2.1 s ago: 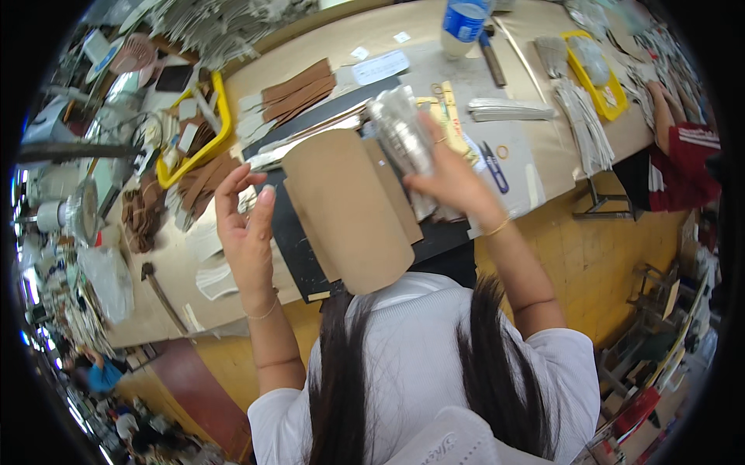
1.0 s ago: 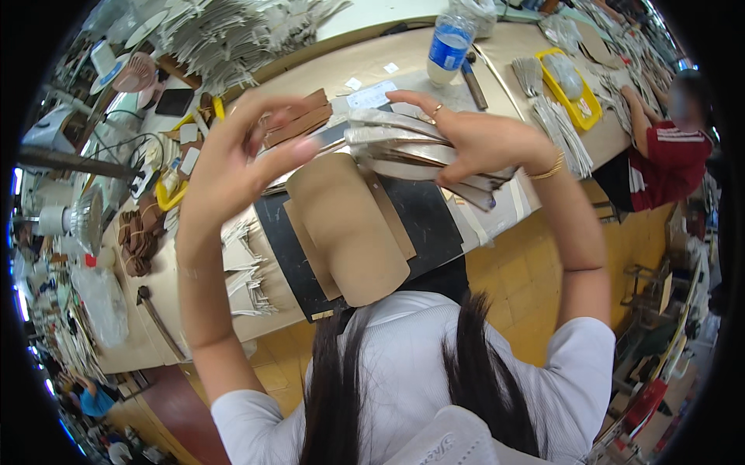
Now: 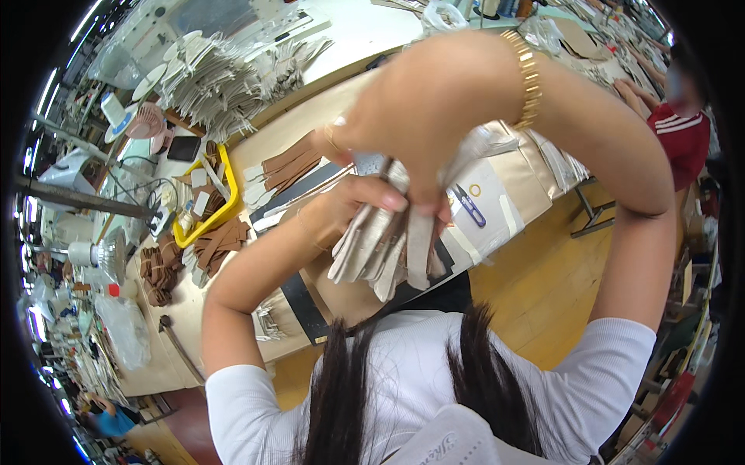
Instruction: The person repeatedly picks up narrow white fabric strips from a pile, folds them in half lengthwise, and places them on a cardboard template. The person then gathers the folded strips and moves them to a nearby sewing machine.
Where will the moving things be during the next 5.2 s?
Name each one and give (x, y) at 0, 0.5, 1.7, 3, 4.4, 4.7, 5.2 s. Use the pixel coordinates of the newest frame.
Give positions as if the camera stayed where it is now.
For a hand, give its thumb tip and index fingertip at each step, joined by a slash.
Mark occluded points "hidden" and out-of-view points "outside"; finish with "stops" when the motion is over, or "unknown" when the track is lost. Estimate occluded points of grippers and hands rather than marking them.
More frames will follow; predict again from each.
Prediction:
bundle of white and brown strips: (396, 221) (320, 212) (394, 192) (341, 165) (444, 132) (507, 53) (567, 65)
yellow rubber band: (475, 189) (475, 189) (475, 189) hidden hidden (586, 62) (620, 37)
small white paper label: hidden hidden (446, 110) (326, 125) (442, 125) (517, 64) (586, 86)
left hand: (389, 197)/(441, 199) (271, 185)/(321, 179) (419, 215)/(433, 192) (327, 144)/(357, 138) (459, 133)/(464, 123) (550, 71)/(511, 59) (603, 84)/(572, 88)
right hand: (433, 190)/(358, 138) (377, 207)/(362, 181) (463, 115)/(470, 100) (471, 187)/(474, 186) (529, 131)/(525, 103) (573, 87)/(549, 47) (618, 83)/(596, 20)

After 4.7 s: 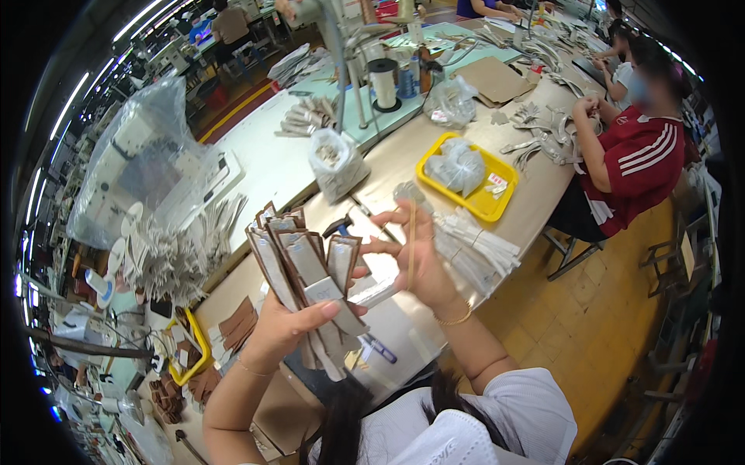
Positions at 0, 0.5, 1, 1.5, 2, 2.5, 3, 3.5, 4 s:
bundle of white and brown strips: (309, 285) (399, 242) (352, 277) (364, 220) (284, 114) (310, 117) (311, 125) (266, 113) hidden
yellow rubber band: (411, 244) (469, 169) (379, 254) (367, 228) (303, 104) hidden hidden hidden hidden
small white paper label: (322, 292) (427, 260) hidden hidden hidden (310, 120) (287, 115) (268, 111) hidden
fanned bunch of beige strip bundles: (309, 117) (309, 117) (309, 117) (309, 117) (309, 117) (295, 126) (295, 129) (258, 121) hidden
left hand: (341, 306)/(340, 257) (435, 269)/(423, 252) (380, 275)/(394, 276) (393, 215)/(391, 228) (183, 123)/(172, 121) (297, 132)/(293, 151) (297, 121)/(285, 142) (272, 115)/(250, 130) (245, 104)/(235, 98)
right hand: (397, 283)/(397, 198) (462, 255)/(446, 130) (426, 288)/(391, 254) (400, 146)/(363, 125) (315, 90)/(311, 83) (309, 133)/(323, 117) (301, 126)/(325, 127) (281, 120)/(287, 105) (275, 118)/(268, 115)

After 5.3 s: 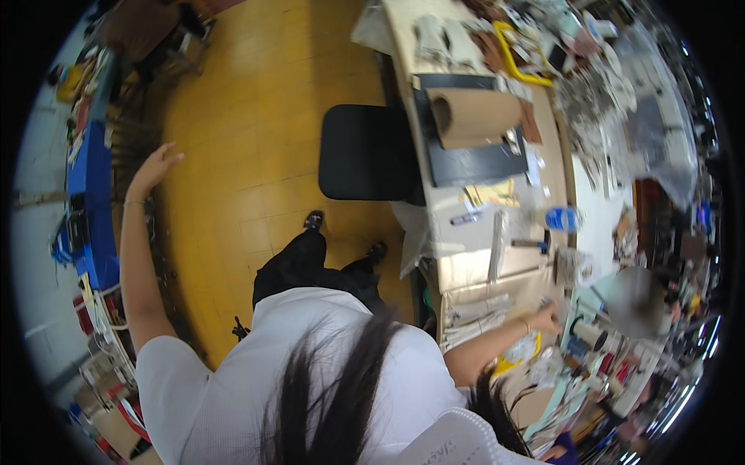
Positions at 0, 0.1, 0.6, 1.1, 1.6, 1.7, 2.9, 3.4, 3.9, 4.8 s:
bundle of white and brown strips: hidden hidden (492, 99) outside outside outside hidden hidden hidden hidden
large filled clear plastic bag: outside outside outside outside outside outside hidden hidden hidden (91, 359)
left hand: (184, 157)/(178, 145) (169, 190)/(166, 183) (180, 88)/(179, 83) outside outside outside unknown
right hand: (554, 300)/(560, 325) (572, 308)/(570, 323) (516, 105)/(515, 91) outside outside outside outside outside (197, 66)/(202, 78) (177, 253)/(178, 249)

